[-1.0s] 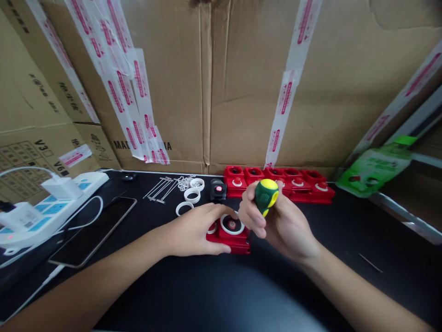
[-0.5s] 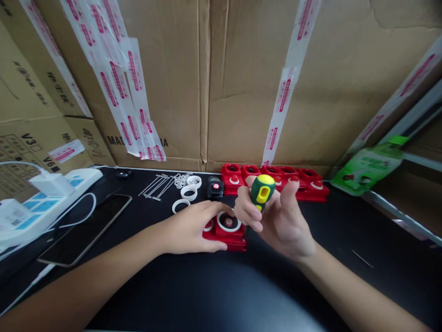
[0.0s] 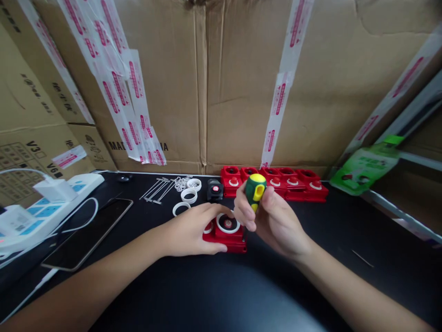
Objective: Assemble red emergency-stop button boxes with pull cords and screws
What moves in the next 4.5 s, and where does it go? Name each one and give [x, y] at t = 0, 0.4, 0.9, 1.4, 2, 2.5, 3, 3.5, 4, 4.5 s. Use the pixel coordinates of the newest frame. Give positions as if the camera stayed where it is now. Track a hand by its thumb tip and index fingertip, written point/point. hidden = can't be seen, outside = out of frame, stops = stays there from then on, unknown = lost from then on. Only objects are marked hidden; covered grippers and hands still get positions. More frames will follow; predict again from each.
green and yellow screwdriver: [254, 191] [259, 196] [282, 186] [291, 195] [265, 201] [266, 205] [246, 201] [252, 206] [256, 203] [257, 202]
right hand: [266, 186]/[248, 201] [264, 181]/[245, 204] [256, 192]/[262, 199] [273, 183]/[273, 197] [251, 188]/[254, 208] [248, 196]/[254, 210] [234, 220]/[245, 205] [244, 229]/[245, 209] [247, 226]/[244, 206] [249, 223]/[245, 203]

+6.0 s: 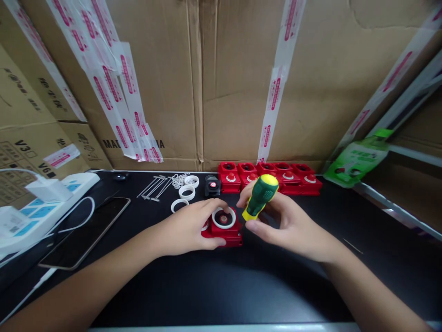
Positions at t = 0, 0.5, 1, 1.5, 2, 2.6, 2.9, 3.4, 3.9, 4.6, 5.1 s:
green and yellow screwdriver: [258, 200] [259, 196] [280, 180] [284, 178] [286, 174] [290, 174] [291, 175] [277, 184] [255, 201] [247, 213] [249, 207]
red button box with white ring: [222, 228] [222, 228] [222, 228] [219, 230] [216, 229] [216, 229] [216, 229] [216, 229] [216, 229] [215, 231] [216, 236]
small silver screw: [240, 233] [239, 232] [234, 225] [225, 213] hidden hidden hidden hidden hidden hidden hidden
left hand: [224, 243]/[229, 214] [224, 243]/[229, 216] [230, 242]/[231, 212] [221, 210]/[218, 212] [185, 174]/[184, 171] [187, 174]/[185, 167] [188, 172]/[186, 166] [206, 200]/[211, 200] [210, 208]/[215, 207] [217, 218]/[219, 209] [206, 223]/[220, 202]
right hand: [245, 222]/[241, 210] [246, 216]/[243, 206] [264, 191]/[262, 183] [267, 184]/[267, 178] [272, 173]/[274, 171] [272, 176]/[273, 173] [273, 177]/[274, 174] [261, 182]/[264, 192] [241, 199]/[251, 212] [232, 231]/[237, 214] [234, 212]/[236, 208]

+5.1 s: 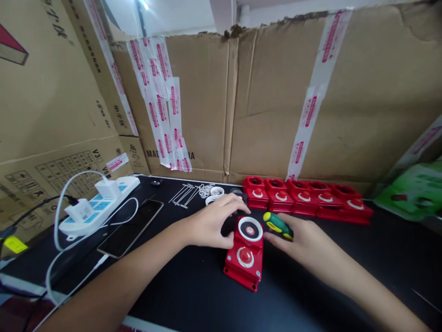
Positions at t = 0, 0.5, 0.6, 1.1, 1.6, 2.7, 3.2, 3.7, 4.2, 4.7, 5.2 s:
green and yellow screwdriver: [280, 227] [286, 217] [292, 211] [323, 205] [302, 210] [298, 208] [300, 210] [294, 206] [296, 214] [293, 208] [290, 208]
red button box with white ring: [245, 253] [257, 262] [257, 259] [248, 247] [250, 247] [251, 249] [256, 255] [260, 259] [260, 261] [259, 257] [257, 256]
small silver screw: [258, 274] [258, 274] [258, 274] [258, 274] [258, 274] [270, 238] [273, 242] [277, 246] [280, 252] [278, 247] [276, 246]
left hand: [234, 237]/[250, 218] [245, 275]/[252, 244] [247, 276]/[250, 242] [242, 266]/[248, 235] [248, 269]/[250, 234] [248, 270]/[248, 234] [253, 280]/[251, 242] [260, 287]/[256, 246] [259, 288]/[255, 245] [260, 282]/[256, 243] [256, 279]/[253, 242]
right hand: [263, 230]/[265, 226] [272, 217]/[275, 221] [277, 212]/[280, 218] [310, 196]/[300, 206] [289, 206]/[287, 212] [281, 212]/[285, 213] [276, 214]/[290, 218] [274, 218]/[280, 213] [283, 230]/[275, 219] [280, 226]/[283, 221] [271, 227]/[274, 215]

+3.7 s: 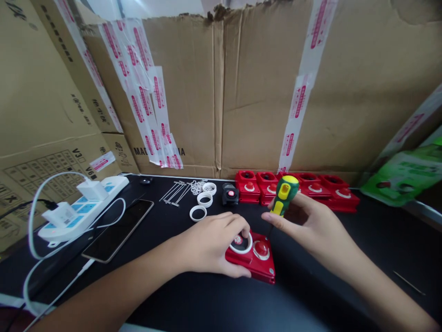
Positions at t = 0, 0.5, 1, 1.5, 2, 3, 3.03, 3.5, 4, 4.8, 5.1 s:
green and yellow screwdriver: [282, 199] [284, 207] [282, 201] [279, 202] [281, 198] [274, 196] [274, 196] [278, 200] [278, 198] [285, 199] [280, 194]
red button box with white ring: [250, 255] [249, 256] [249, 252] [247, 251] [245, 245] [246, 247] [247, 246] [245, 247] [246, 245] stops
small silver screw: [267, 240] [270, 246] [268, 241] [266, 240] [264, 233] [264, 233] [263, 234] [261, 232] [262, 232] [262, 229] [261, 229]
left hand: [250, 282]/[246, 241] [249, 283]/[245, 240] [250, 277]/[246, 238] [247, 274]/[243, 238] [244, 269]/[243, 234] [246, 269]/[243, 233] [246, 269]/[244, 233] [248, 269]/[242, 238] [249, 270]/[239, 241] [249, 266]/[239, 236] [250, 268]/[238, 235]
right hand: [263, 213]/[270, 207] [271, 224]/[265, 214] [269, 221]/[272, 215] [260, 222]/[263, 209] [261, 218]/[265, 206] [266, 212]/[270, 204] [267, 211]/[268, 204] [258, 218]/[269, 209] [262, 215]/[268, 207] [263, 215]/[269, 205] [271, 210]/[265, 202]

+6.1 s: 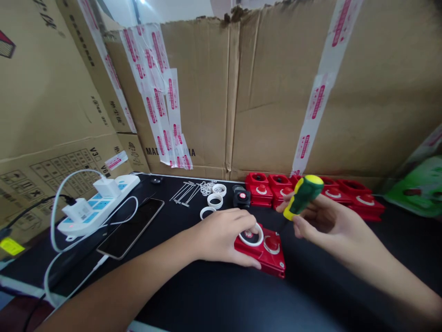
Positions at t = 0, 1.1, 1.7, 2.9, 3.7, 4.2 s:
green and yellow screwdriver: [300, 199] [310, 204] [318, 204] [304, 200] [303, 200] [318, 195]
right hand: [284, 219]/[286, 207] [281, 216]/[292, 208] [284, 212]/[284, 201] [294, 213]/[290, 201] [284, 215]/[282, 211] [300, 204]/[297, 197]

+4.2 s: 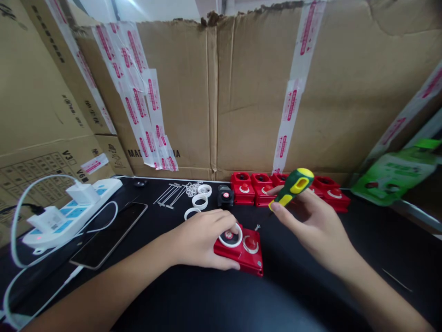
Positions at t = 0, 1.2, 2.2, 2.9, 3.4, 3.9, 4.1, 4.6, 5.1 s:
green and yellow screwdriver: [287, 192] [291, 194] [303, 189] [306, 191] [302, 196] [286, 207] [282, 208] [283, 212] [275, 211]
red button box with white ring: [240, 247] [237, 252] [237, 252] [237, 252] [241, 249] [238, 240] stops
small silver screw: [257, 228] [234, 206] hidden hidden hidden hidden hidden hidden hidden
left hand: [240, 272]/[235, 239] [220, 214]/[235, 216] [202, 187]/[206, 185] [201, 187]/[207, 186] [239, 259]/[247, 223] [234, 257]/[242, 219] [234, 257]/[242, 219] [236, 260]/[243, 220] [237, 261]/[242, 220]
right hand: [271, 201]/[270, 194] [276, 194]/[277, 191] [290, 186]/[288, 181] [290, 186]/[288, 184] [283, 193]/[282, 195] [268, 206]/[267, 211] [264, 208]/[265, 211] [259, 227]/[261, 225] [261, 226]/[260, 215]

